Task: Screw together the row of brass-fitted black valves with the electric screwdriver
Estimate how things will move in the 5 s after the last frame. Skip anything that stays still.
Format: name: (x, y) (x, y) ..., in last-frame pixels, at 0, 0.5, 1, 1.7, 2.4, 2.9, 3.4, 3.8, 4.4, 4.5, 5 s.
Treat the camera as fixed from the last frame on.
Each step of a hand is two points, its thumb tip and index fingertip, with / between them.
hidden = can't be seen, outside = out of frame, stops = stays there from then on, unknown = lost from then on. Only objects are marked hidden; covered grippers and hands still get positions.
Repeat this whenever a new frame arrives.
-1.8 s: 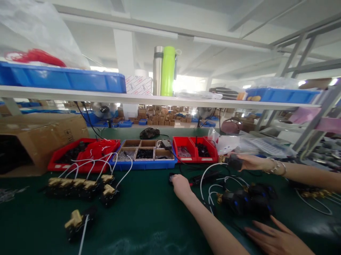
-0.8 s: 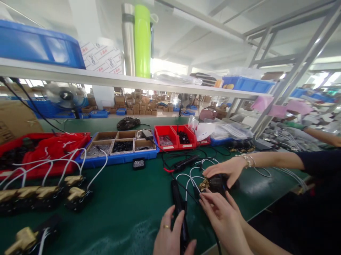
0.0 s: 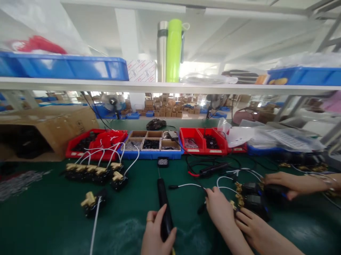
black electric screwdriver: (165, 211) (184, 200) hidden hidden hidden hidden hidden hidden (192, 189) stops
brass-fitted black valve: (119, 180) (119, 180) (119, 180) (119, 180) (119, 180) (119, 180) (119, 180) (119, 180) (125, 186) (127, 188) (146, 197)
brass-fitted black valve: (92, 203) (92, 203) (92, 203) (132, 204) (127, 186) (127, 186) (127, 186) (127, 186) (133, 187) (136, 189) (179, 205)
brass-fitted black valve: hidden hidden hidden (38, 188) (38, 188) (73, 194) (72, 166) (147, 173) (142, 184) (146, 186) (187, 198)
right hand: (206, 195)/(204, 192) (190, 205)/(187, 189) unknown

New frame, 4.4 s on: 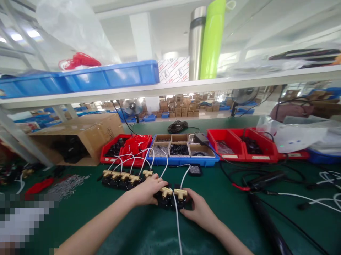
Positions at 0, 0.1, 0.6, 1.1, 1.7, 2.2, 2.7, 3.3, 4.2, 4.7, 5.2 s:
brass-fitted black valve: (107, 177) (107, 177) (107, 177) (109, 179) (110, 181) (115, 191) (125, 223) (130, 224) (130, 224) (128, 226) (127, 239)
brass-fitted black valve: (116, 178) (116, 178) (116, 178) (116, 178) (119, 183) (123, 193) (140, 227) (144, 226) (151, 225) (144, 231) (145, 242)
brass-fitted black valve: (124, 180) (124, 180) (124, 180) (124, 180) (130, 184) (133, 194) (156, 226) (167, 227) stops
brass-fitted black valve: (134, 182) (134, 182) (134, 182) (134, 182) (142, 185) (147, 195) (175, 228) (183, 227) stops
brass-fitted black valve: (148, 176) (148, 176) (148, 176) (148, 176) (149, 185) (156, 196) (189, 231) (201, 232) stops
brass-fitted black valve: (158, 195) (161, 199) (182, 211) (216, 231) stops
brass-fitted black valve: (167, 197) (170, 200) (229, 227) hidden hidden hidden hidden (243, 228) (243, 228) (243, 235) (250, 243)
brass-fitted black valve: (181, 198) (187, 200) (248, 224) hidden hidden hidden hidden (254, 219) (266, 239) (272, 247) (276, 252)
left hand: (156, 206)/(169, 186) (160, 209)/(172, 189) (219, 246)/(216, 214) (123, 181)/(116, 175) (116, 172)/(115, 172) (119, 181)/(119, 184) (133, 213)/(131, 213) (178, 249)/(172, 215) (197, 235)/(196, 211) (137, 216)/(141, 215) (136, 222)/(142, 221)
right hand: (184, 212)/(180, 193) (189, 214)/(184, 195) (241, 239)/(230, 216) (174, 189)/(174, 173) (147, 186)/(149, 177) (154, 208)/(154, 187) outside/(180, 214) (250, 220)/(237, 193) (254, 241)/(238, 216) (255, 247)/(245, 239) (258, 245)/(249, 239)

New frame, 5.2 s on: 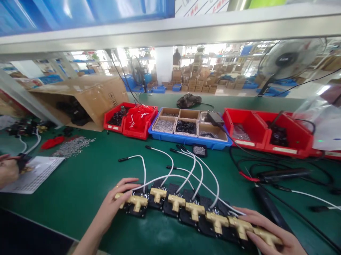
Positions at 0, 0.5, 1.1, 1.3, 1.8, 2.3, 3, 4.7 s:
brass-fitted black valve: (176, 204) (169, 207) (160, 210) (157, 211) (172, 214) stops
brass-fitted black valve: (194, 212) (183, 207) (180, 220) (195, 220) stops
brass-fitted black valve: (217, 223) (217, 223) (217, 223) (217, 223) (217, 223) (217, 230) (216, 224) hidden
brass-fitted black valve: (241, 228) (241, 228) (242, 228) (219, 237) (237, 225) (242, 227) (239, 230) (242, 231)
left hand: (130, 188)/(137, 187) (173, 207)/(175, 196) (169, 222)/(173, 212) (162, 223)/(165, 200) (136, 209)/(141, 193) (214, 237)/(223, 221) (217, 234)/(229, 217) (236, 226)/(241, 231)
right hand: (248, 228)/(238, 219) (195, 221)/(187, 201) (193, 227)/(182, 212) (213, 231)/(204, 206) (255, 246)/(241, 218) (249, 234)/(238, 220) (297, 227)/(284, 209) (224, 167)/(221, 164)

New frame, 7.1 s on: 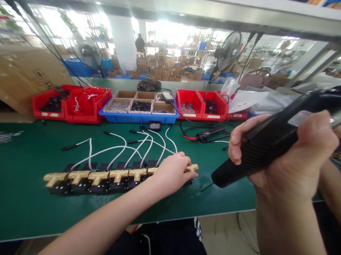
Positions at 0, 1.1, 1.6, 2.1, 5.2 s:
black electric screwdriver: (274, 142) (230, 149) (240, 147) hidden (178, 157)
left hand: (198, 174)/(188, 171) (198, 172)/(195, 176) (197, 170)/(190, 173) (197, 171)/(190, 171) unknown
right hand: (323, 113)/(244, 134) (300, 121)/(217, 153) (304, 129)/(219, 149) unknown

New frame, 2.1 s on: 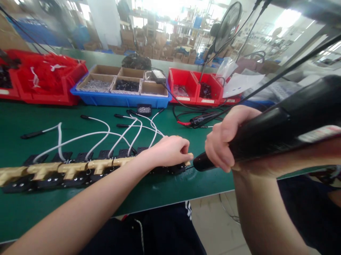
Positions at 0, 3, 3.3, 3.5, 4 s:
brass-fitted black valve: hidden (141, 170) (141, 170) (158, 166) (157, 166)
brass-fitted black valve: (181, 164) hidden (168, 166) hidden hidden

